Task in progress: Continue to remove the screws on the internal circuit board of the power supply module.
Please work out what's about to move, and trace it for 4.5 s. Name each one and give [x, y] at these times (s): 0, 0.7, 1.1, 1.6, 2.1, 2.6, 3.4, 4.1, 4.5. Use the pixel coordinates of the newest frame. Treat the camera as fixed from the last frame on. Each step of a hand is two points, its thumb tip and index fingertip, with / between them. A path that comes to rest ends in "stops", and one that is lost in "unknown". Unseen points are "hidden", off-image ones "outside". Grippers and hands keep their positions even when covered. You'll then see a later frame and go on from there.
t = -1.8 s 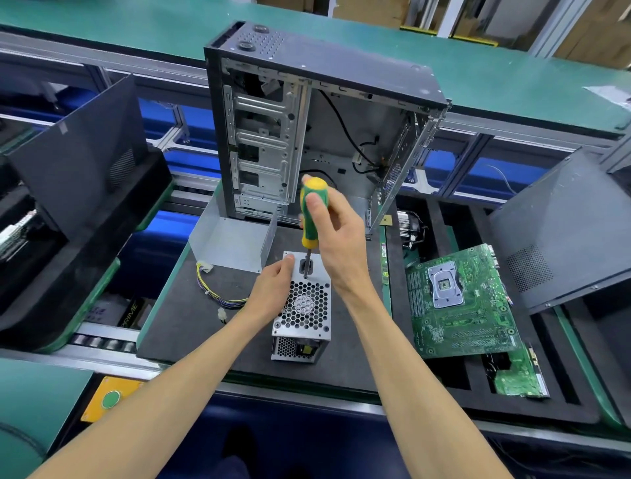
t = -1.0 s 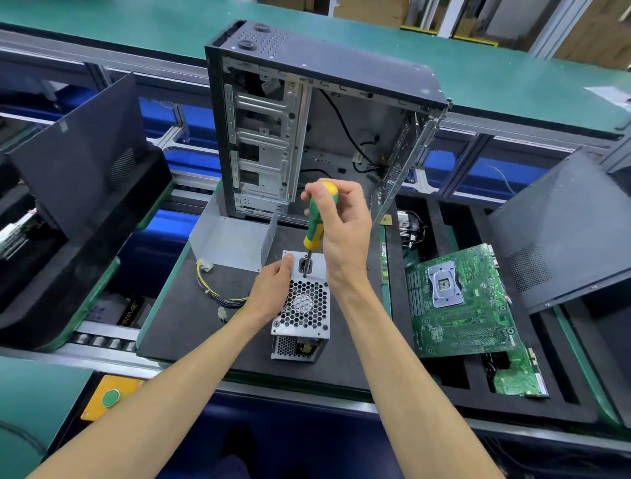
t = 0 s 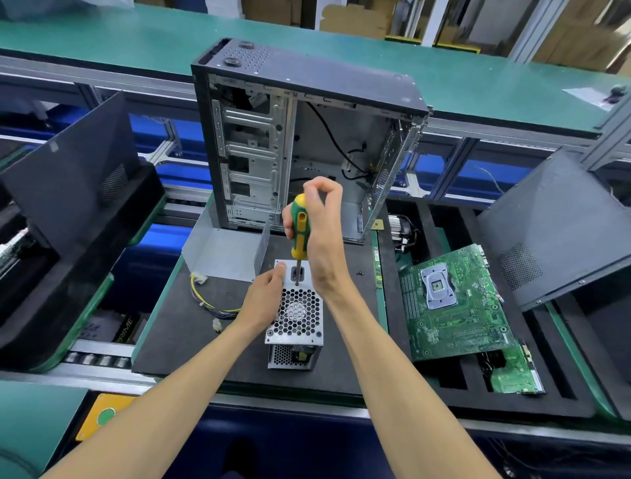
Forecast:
left hand: [284, 262]/[275, 288] [283, 262]/[273, 288] [281, 262]/[274, 289] [282, 262]/[280, 292] [282, 260]/[291, 286] [282, 261]/[297, 279] [281, 261]/[293, 283] stops
right hand: [304, 192]/[302, 194] [305, 191]/[312, 197] [302, 191]/[305, 199] [313, 184]/[305, 191] [308, 186]/[300, 199] [313, 184]/[315, 197] [314, 187]/[291, 190] [332, 193]/[313, 188] [320, 189]/[294, 194]

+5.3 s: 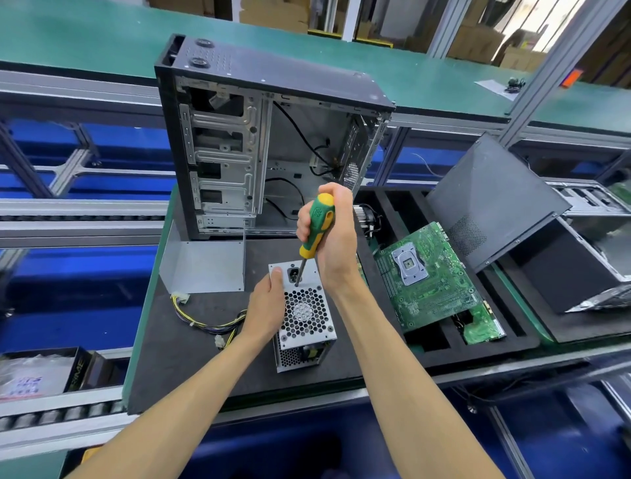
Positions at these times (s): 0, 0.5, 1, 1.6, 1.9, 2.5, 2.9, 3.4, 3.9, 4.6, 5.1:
green and yellow screwdriver: [315, 231] [313, 230] [322, 232] [310, 232] [307, 228] [311, 229] [314, 230] [316, 228] [333, 228] [328, 219] [328, 220]
left hand: [276, 264]/[293, 283] [277, 264]/[287, 291] [277, 264]/[287, 288] [277, 265]/[284, 292] [276, 264]/[287, 288] [278, 265]/[285, 292] [278, 264]/[286, 292] [278, 264]/[284, 293] [278, 264]/[284, 292] [282, 265]/[291, 287] [283, 270]/[299, 275]
right hand: [327, 189]/[315, 197] [327, 194]/[308, 195] [334, 194]/[318, 198] [317, 186]/[316, 199] [315, 188]/[291, 191] [321, 188]/[304, 193] [328, 185]/[302, 195] [333, 189]/[302, 198] [359, 196]/[323, 211] [353, 187]/[324, 204] [351, 188]/[323, 205]

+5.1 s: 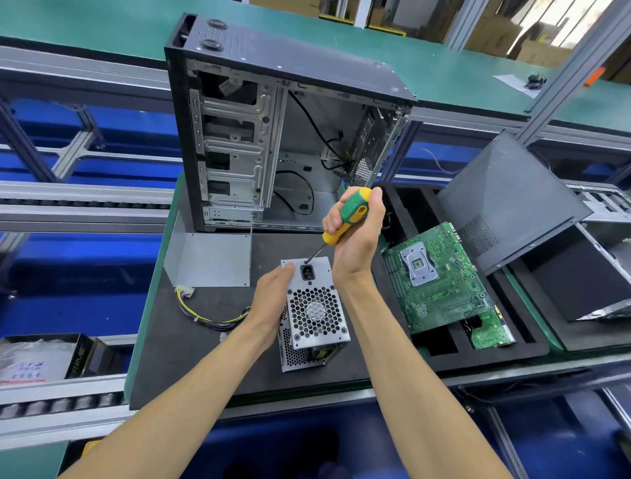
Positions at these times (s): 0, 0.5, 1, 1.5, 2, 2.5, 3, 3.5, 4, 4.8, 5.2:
green and yellow screwdriver: [344, 220] [342, 218] [337, 214] [313, 209] [320, 210] [322, 210] [328, 210] [322, 211] [327, 211] [330, 213] [324, 207]
right hand: [371, 187]/[340, 204] [368, 185]/[338, 202] [357, 178]/[328, 197] [309, 170]/[318, 176] [327, 168]/[330, 176] [322, 168]/[329, 176] [338, 167]/[342, 179] [329, 168]/[333, 176] [331, 169]/[340, 179] [328, 172]/[345, 183] [345, 173]/[326, 164]

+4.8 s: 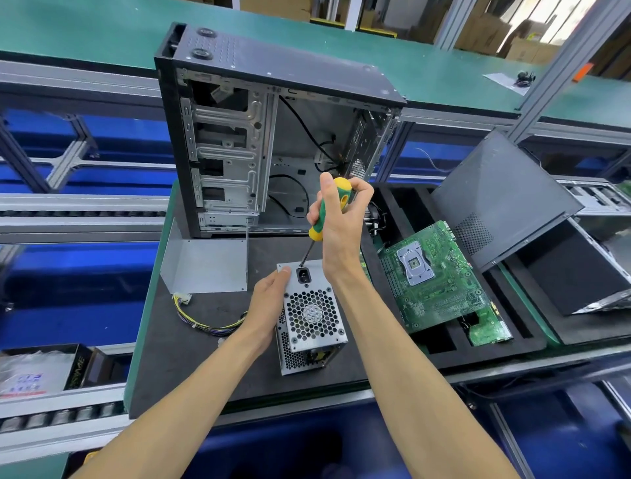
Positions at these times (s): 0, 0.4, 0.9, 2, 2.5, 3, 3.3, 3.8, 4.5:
green and yellow screwdriver: [323, 216] [318, 211] [323, 209] [318, 214] [318, 212] [351, 210] [358, 225] [375, 222] [392, 240]
left hand: [288, 270]/[305, 275] [288, 270]/[305, 277] [288, 270]/[305, 277] [287, 269]/[306, 275] [287, 269]/[306, 274] [273, 274]/[296, 274] [275, 265]/[291, 265] [305, 253]/[308, 244] [326, 241]/[336, 238]
right hand: [320, 176]/[337, 186] [337, 176]/[318, 168] [340, 175]/[320, 174] [325, 169]/[327, 182] [330, 170]/[319, 188] [383, 176]/[351, 178] [393, 195]/[363, 195] [417, 201]/[390, 194] [421, 230]/[408, 221]

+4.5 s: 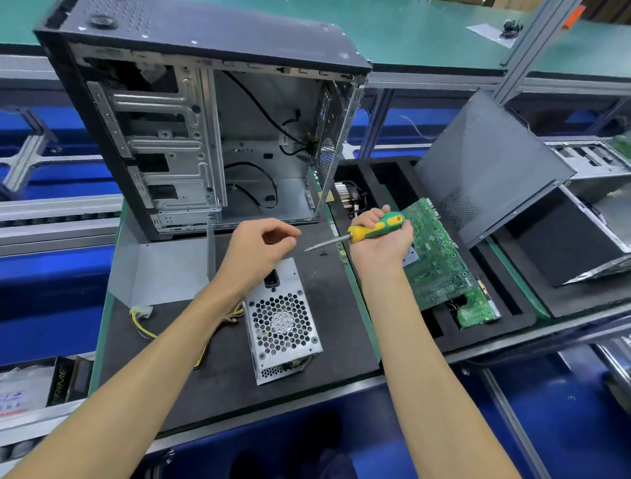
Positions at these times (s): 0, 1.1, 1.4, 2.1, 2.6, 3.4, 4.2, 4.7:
green and yellow screwdriver: [367, 230] [336, 251] [331, 266] [352, 258] [364, 258] [347, 259] [348, 243] [340, 274]
left hand: [291, 239]/[301, 235] [271, 287]/[277, 292] [277, 283]/[274, 287] [292, 254]/[301, 254] [330, 243]/[334, 252] [314, 252]/[324, 254] [296, 221]/[318, 228] [254, 241]/[242, 249]
right hand: [398, 216]/[383, 208] [361, 229]/[347, 229] [354, 245]/[343, 244] [373, 235]/[364, 233] [385, 238]/[374, 236] [366, 239]/[353, 239] [375, 217]/[357, 222] [367, 233]/[342, 248]

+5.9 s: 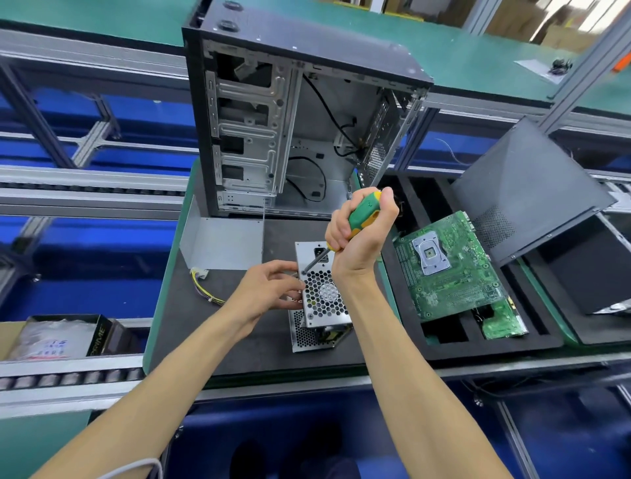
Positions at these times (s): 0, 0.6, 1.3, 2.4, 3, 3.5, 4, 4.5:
green and yellow screwdriver: [350, 227] [321, 218] [324, 219] [320, 217] [315, 220] [316, 222] [315, 221] [321, 220]
left hand: [303, 289]/[302, 273] [302, 286]/[301, 271] [299, 285]/[305, 273] [300, 286]/[309, 283] [302, 286]/[307, 287] [302, 286]/[304, 288] [301, 285]/[304, 284] [300, 285]/[306, 282]
right hand: [378, 187]/[349, 210] [325, 172]/[312, 188] [338, 176]/[319, 177] [337, 173]/[314, 172] [323, 171]/[319, 184] [317, 173]/[322, 185] [307, 174]/[320, 183] [327, 175]/[328, 185]

